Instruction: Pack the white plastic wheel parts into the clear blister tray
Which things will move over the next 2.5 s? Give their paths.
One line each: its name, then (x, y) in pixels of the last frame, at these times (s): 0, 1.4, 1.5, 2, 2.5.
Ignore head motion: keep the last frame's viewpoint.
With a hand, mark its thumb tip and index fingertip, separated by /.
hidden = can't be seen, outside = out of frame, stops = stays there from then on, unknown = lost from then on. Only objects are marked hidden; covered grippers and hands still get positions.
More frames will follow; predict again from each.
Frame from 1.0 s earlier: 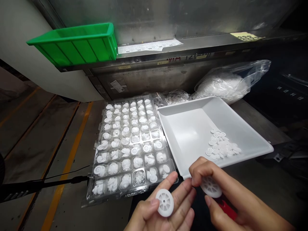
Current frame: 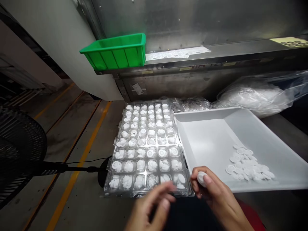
bunch of white plastic wheels: (202, 179) (201, 177) (202, 177) (193, 186) (191, 200)
small stack of white plastic wheels: (140, 182) (140, 182) (139, 185) (159, 197) (127, 193)
right hand: (202, 173)/(193, 182) (200, 168)/(195, 178) (201, 167)/(195, 177) (184, 185)/(180, 188) (187, 200)/(183, 203)

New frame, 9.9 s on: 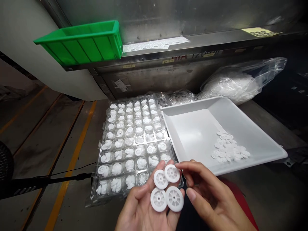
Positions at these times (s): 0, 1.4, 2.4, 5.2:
right hand: (184, 188)/(178, 171) (180, 181)/(178, 162) (174, 187)/(170, 160) (191, 151)/(151, 145)

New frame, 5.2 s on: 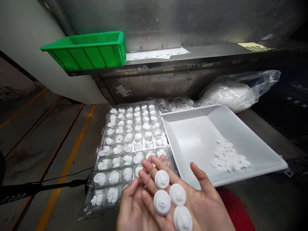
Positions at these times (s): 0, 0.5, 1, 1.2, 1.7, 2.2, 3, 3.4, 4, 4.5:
bunch of white plastic wheels: (171, 199) (179, 192) (138, 194) (126, 194) (140, 188) (142, 189) (142, 189) (142, 189) (142, 189) hidden
small stack of white plastic wheels: (112, 195) (112, 195) (112, 195) (112, 195) (112, 195) (112, 195) (112, 195) (107, 200) (97, 209) (87, 218)
left hand: (143, 176)/(158, 162) (157, 178)/(167, 171) unknown
right hand: (193, 163)/(152, 156) (166, 187)/(154, 182) (150, 200)/(141, 204) (164, 188)/(158, 192) (175, 185)/(170, 189) (167, 189)/(162, 191) (159, 193)/(156, 195) (159, 196)/(155, 198) (154, 202)/(152, 206) (122, 210)/(127, 201)

